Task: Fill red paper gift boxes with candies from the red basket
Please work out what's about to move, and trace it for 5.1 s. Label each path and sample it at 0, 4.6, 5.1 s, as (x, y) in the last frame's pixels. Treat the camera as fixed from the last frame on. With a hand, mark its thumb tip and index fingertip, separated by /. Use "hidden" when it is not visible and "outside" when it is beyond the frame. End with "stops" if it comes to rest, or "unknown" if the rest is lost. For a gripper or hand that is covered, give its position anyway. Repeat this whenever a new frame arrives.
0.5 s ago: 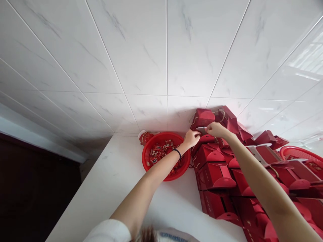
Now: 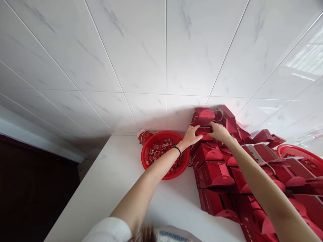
left hand: (201, 136)/(199, 126) outside unknown
right hand: (208, 134)/(208, 128) (171, 228)/(168, 217) (164, 228)/(160, 218)

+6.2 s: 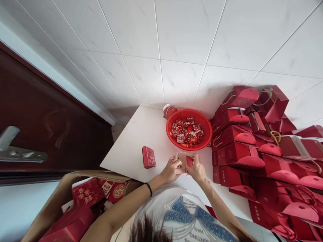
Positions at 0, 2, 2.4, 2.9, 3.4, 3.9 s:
left hand: (184, 171)/(184, 174) (176, 142)/(179, 139) (182, 144)/(185, 142) (183, 143)/(185, 142) (182, 144)/(185, 143) (181, 141)/(184, 140)
right hand: (188, 164)/(189, 158) (196, 127)/(197, 130) (193, 130)/(195, 128) (203, 123)/(200, 128) unknown

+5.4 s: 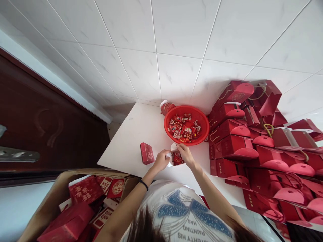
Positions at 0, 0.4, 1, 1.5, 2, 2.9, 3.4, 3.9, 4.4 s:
red gift box with white label: (177, 157) (178, 157) (179, 159) (179, 159) (179, 158) (182, 159) (187, 159) (247, 107) (238, 106)
left hand: (167, 157)/(173, 152) (167, 159)/(173, 152) (173, 160)/(177, 151) (174, 157)/(178, 152) (175, 156)/(177, 154) (181, 151)/(181, 154) (190, 156)/(193, 149) (186, 152)/(186, 151) (182, 154)/(182, 155)
right hand: (179, 146)/(175, 146) (186, 160)/(186, 153) (180, 167)/(181, 155) (182, 159)/(184, 151) (182, 158)/(188, 161) (186, 152)/(186, 150) (190, 153)/(188, 153) (281, 89)/(270, 91) (254, 87)/(250, 88)

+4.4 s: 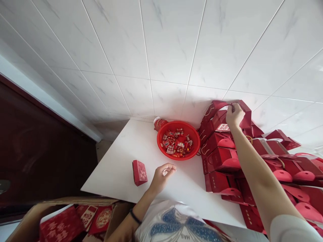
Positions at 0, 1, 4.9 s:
right hand: (230, 106)/(228, 106) (231, 104)/(228, 104) (169, 178)/(167, 178)

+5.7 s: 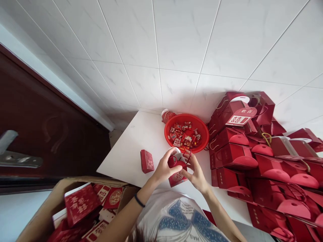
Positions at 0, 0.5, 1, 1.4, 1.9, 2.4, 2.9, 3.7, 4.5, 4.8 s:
left hand: (179, 165)/(176, 148) (175, 168)/(174, 170) (166, 174)/(175, 163) (167, 173)/(176, 164) (169, 174)/(177, 161) (171, 173)/(177, 161) (171, 164)/(175, 157) (173, 154)/(176, 153) (184, 135)/(185, 141) (181, 139)/(181, 135)
right hand: (180, 168)/(185, 151) (193, 160)/(194, 160) (189, 162)/(190, 162) (195, 162)/(195, 162) (184, 169)/(181, 164) (185, 175)/(187, 161) (192, 154)/(190, 151) unknown

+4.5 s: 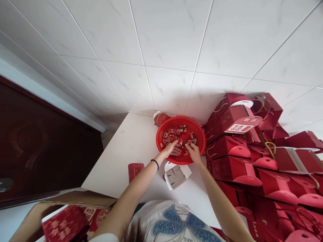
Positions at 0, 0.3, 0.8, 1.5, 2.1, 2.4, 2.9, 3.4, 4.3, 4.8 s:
bunch of red and gold candies: (177, 149) (174, 149) (172, 148) (169, 149) (167, 155) (168, 155) (168, 155) (167, 160) (162, 169) (164, 166)
handful of red wrapped candies: hidden hidden (187, 138) (187, 135) (180, 134) (184, 138) (184, 155) (172, 179) stops
left hand: (179, 141)/(180, 148) (175, 147)/(176, 141) (170, 147)/(171, 139) (169, 146)/(169, 143) (169, 153)/(168, 151) (168, 152)/(167, 150) (170, 152)/(168, 151) (168, 155)/(166, 153) (163, 165)/(161, 159) (166, 162)/(165, 158)
right hand: (184, 145)/(183, 144) (182, 152)/(180, 141) (186, 138)/(186, 134) (185, 131)/(185, 131) (179, 138)/(176, 134) (181, 136)/(182, 138) (183, 155)/(183, 154) (173, 168)/(172, 167) (185, 142)/(182, 136) (186, 141)/(186, 140)

